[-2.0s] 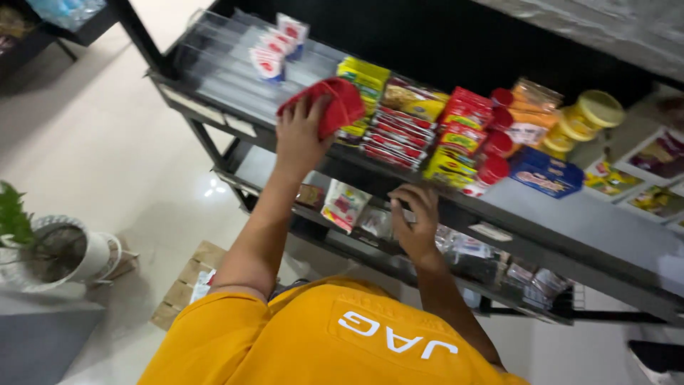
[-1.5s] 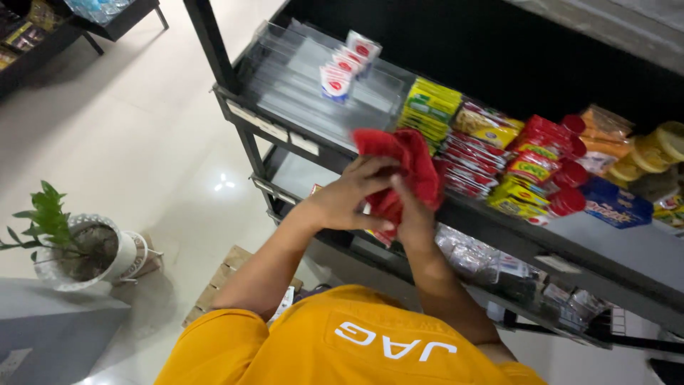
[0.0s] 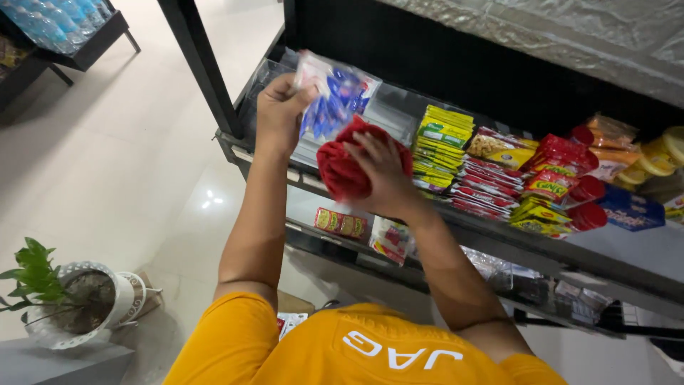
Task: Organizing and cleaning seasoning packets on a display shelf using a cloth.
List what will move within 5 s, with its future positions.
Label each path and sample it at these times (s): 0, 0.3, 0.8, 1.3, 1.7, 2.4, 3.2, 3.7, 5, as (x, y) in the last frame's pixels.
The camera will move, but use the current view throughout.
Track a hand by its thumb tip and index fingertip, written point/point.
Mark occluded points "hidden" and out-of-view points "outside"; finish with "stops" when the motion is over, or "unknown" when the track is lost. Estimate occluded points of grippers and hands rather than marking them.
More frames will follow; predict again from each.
bunch of blue and white seasoning sachets: (333, 98) (378, 192) (439, 248) (529, 287) (532, 287) (490, 221) (566, 152) (572, 156) (570, 176)
red and yellow Ginisa sachets: (549, 186) (549, 186) (549, 186) (549, 186) (549, 186) (549, 186) (629, 203) outside (577, 273)
left hand: (322, 93)/(312, 84) (375, 184)/(374, 165) (457, 219)/(459, 207) (531, 291)/(528, 264) (538, 290)/(535, 257) (488, 215)/(486, 207) (569, 157)/(562, 129) (571, 164)/(572, 133) (568, 177)/(598, 161)
right hand: (344, 206)/(343, 150) (442, 166)/(403, 148) (459, 233)/(434, 232) (536, 298)/(510, 280) (538, 295)/(523, 281) (568, 193)/(576, 179) (556, 198)/(559, 191) outside (559, 233)/(560, 206)

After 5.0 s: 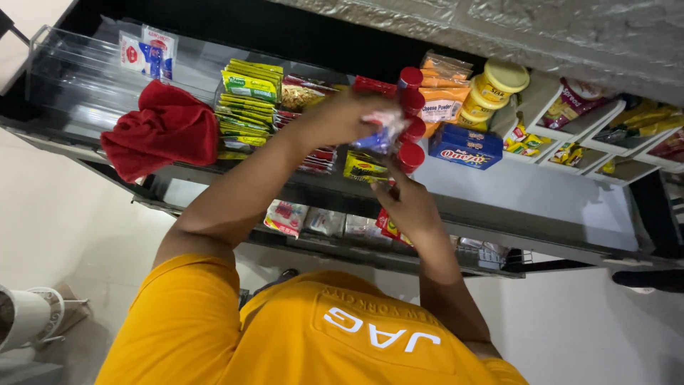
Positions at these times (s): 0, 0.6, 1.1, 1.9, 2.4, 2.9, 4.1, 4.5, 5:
bunch of blue and white seasoning sachets: (381, 129) (390, 144) (379, 141) (385, 140) (407, 134) (441, 163) (440, 179) (432, 180) (426, 179)
red and yellow Ginisa sachets: (389, 226) (392, 227) (389, 228) (397, 227) (485, 196) hidden (487, 194) stops
blue and white seasoning sachet: hidden hidden hidden hidden hidden hidden (372, 142) (377, 145) (373, 157)
left hand: (376, 130)/(396, 110) (382, 134)/(400, 124) (354, 134)/(397, 124) (362, 138)/(390, 126) (388, 137)/(403, 109) (436, 167)/(440, 141) (371, 138)/(381, 136) (378, 143)/(383, 143) (398, 142)/(398, 137)
right hand: (376, 189)/(384, 162) (378, 186)/(386, 160) (378, 189)/(382, 161) (386, 185)/(391, 161) (493, 158)/(497, 156) (460, 174)/(454, 150) (438, 185)/(437, 181) (429, 187)/(428, 177) (426, 189)/(426, 181)

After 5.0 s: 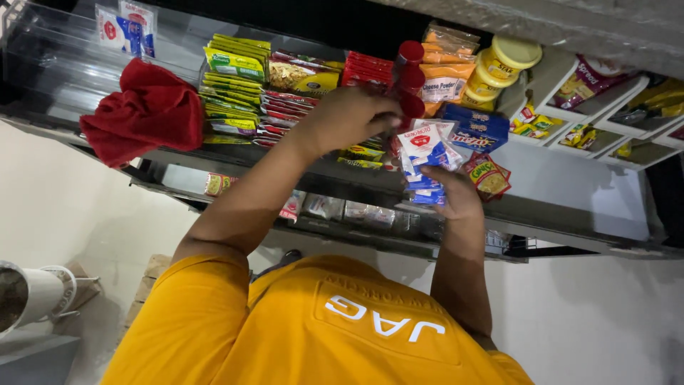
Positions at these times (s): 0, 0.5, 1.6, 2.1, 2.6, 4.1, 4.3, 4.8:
blue and white seasoning sachet: hidden (423, 135) (426, 137) (397, 126) (368, 124) (372, 127) stops
left hand: (396, 124)/(397, 118) (408, 136)/(408, 118) (393, 142)/(386, 129) (387, 120)/(396, 109) (357, 113)/(362, 113) (368, 128)/(374, 123) (367, 121)/(371, 120) (372, 117)/(372, 118)
right hand: (427, 173)/(427, 164) (436, 158)/(434, 151) (427, 168)/(425, 162) (439, 154)/(436, 146) (433, 158)/(433, 152) (431, 161)/(429, 150) stops

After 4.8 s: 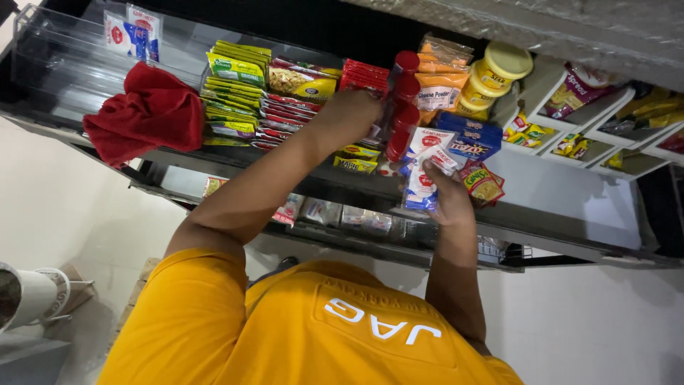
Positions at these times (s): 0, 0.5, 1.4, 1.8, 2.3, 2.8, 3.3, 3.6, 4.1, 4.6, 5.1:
blue and white seasoning sachet: hidden hidden hidden (413, 124) (345, 97) (375, 123) (376, 122) (375, 122) (375, 121) (376, 119) (370, 119)
left hand: (371, 121)/(371, 123) (364, 136)/(369, 126) (389, 121)/(394, 97) (399, 119)/(407, 116) (333, 89)/(344, 82) (368, 120)/(373, 120) (385, 129)/(361, 131) (382, 130)/(372, 119) (362, 111)/(377, 105) (363, 109)/(366, 102) (322, 123)/(335, 113)
right hand: (428, 164)/(425, 153) (429, 163)/(427, 151) (424, 162)/(422, 150) (425, 167)/(422, 157) (428, 166)/(423, 155) (426, 165)/(419, 154) (425, 165)/(420, 154) (422, 164)/(418, 153) (425, 166)/(422, 156) (428, 166)/(419, 155) (422, 164)/(413, 160)

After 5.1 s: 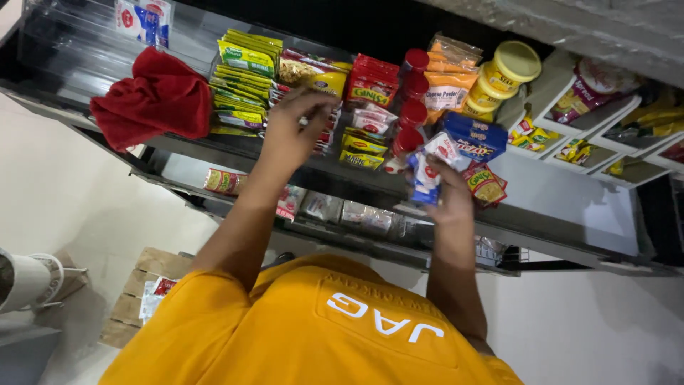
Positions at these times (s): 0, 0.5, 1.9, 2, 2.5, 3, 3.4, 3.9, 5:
bunch of blue and white seasoning sachets: (434, 168) (399, 169) (397, 171) (396, 171) (394, 172) (395, 174) (393, 172) (428, 162) (407, 182)
blue and white seasoning sachet: hidden hidden (385, 91) (388, 101) (386, 111) (379, 114) (380, 93) (358, 111) (384, 99)
left hand: (329, 114)/(342, 104) (376, 194)/(368, 156) (364, 98)/(370, 88) (366, 104)/(373, 94) (388, 122)/(389, 106) (372, 114)/(380, 113) (365, 92)/(373, 86) (343, 116)/(349, 122) (375, 108)/(374, 96)
right hand: (426, 159)/(417, 156) (390, 175)/(390, 157) (404, 162)/(396, 150) (402, 162)/(395, 151) (402, 163)/(394, 151) (403, 165)/(392, 155) (399, 165)/(390, 152) (434, 154)/(417, 149) (408, 177)/(389, 167)

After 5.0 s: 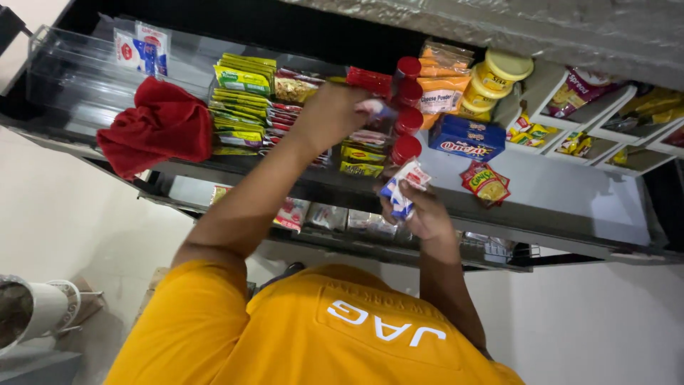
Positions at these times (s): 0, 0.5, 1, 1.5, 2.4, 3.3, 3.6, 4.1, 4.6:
bunch of blue and white seasoning sachets: (404, 189) (403, 192) (404, 192) (402, 192) (406, 192) (365, 216) (365, 226) (329, 211) (280, 197)
blue and white seasoning sachet: (376, 110) (381, 127) hidden hidden (379, 120) stops
blue and white seasoning sachet: hidden hidden hidden hidden hidden (365, 200) (344, 199) (263, 183) (220, 74)
left hand: (368, 119)/(367, 107) (384, 135)/(372, 128) (378, 122)/(378, 126) (377, 127)/(376, 125) (373, 108)/(375, 103) (354, 208)/(348, 181) (337, 201)/(336, 194) (246, 179)/(244, 164) (203, 72)/(212, 60)
right hand: (404, 184)/(385, 176) (404, 187)/(386, 177) (404, 188)/(386, 177) (403, 185)/(385, 175) (405, 190)/(390, 176) (352, 224)/(355, 211) (352, 221)/(353, 216) (323, 199)/(328, 200) (286, 190)/(281, 179)

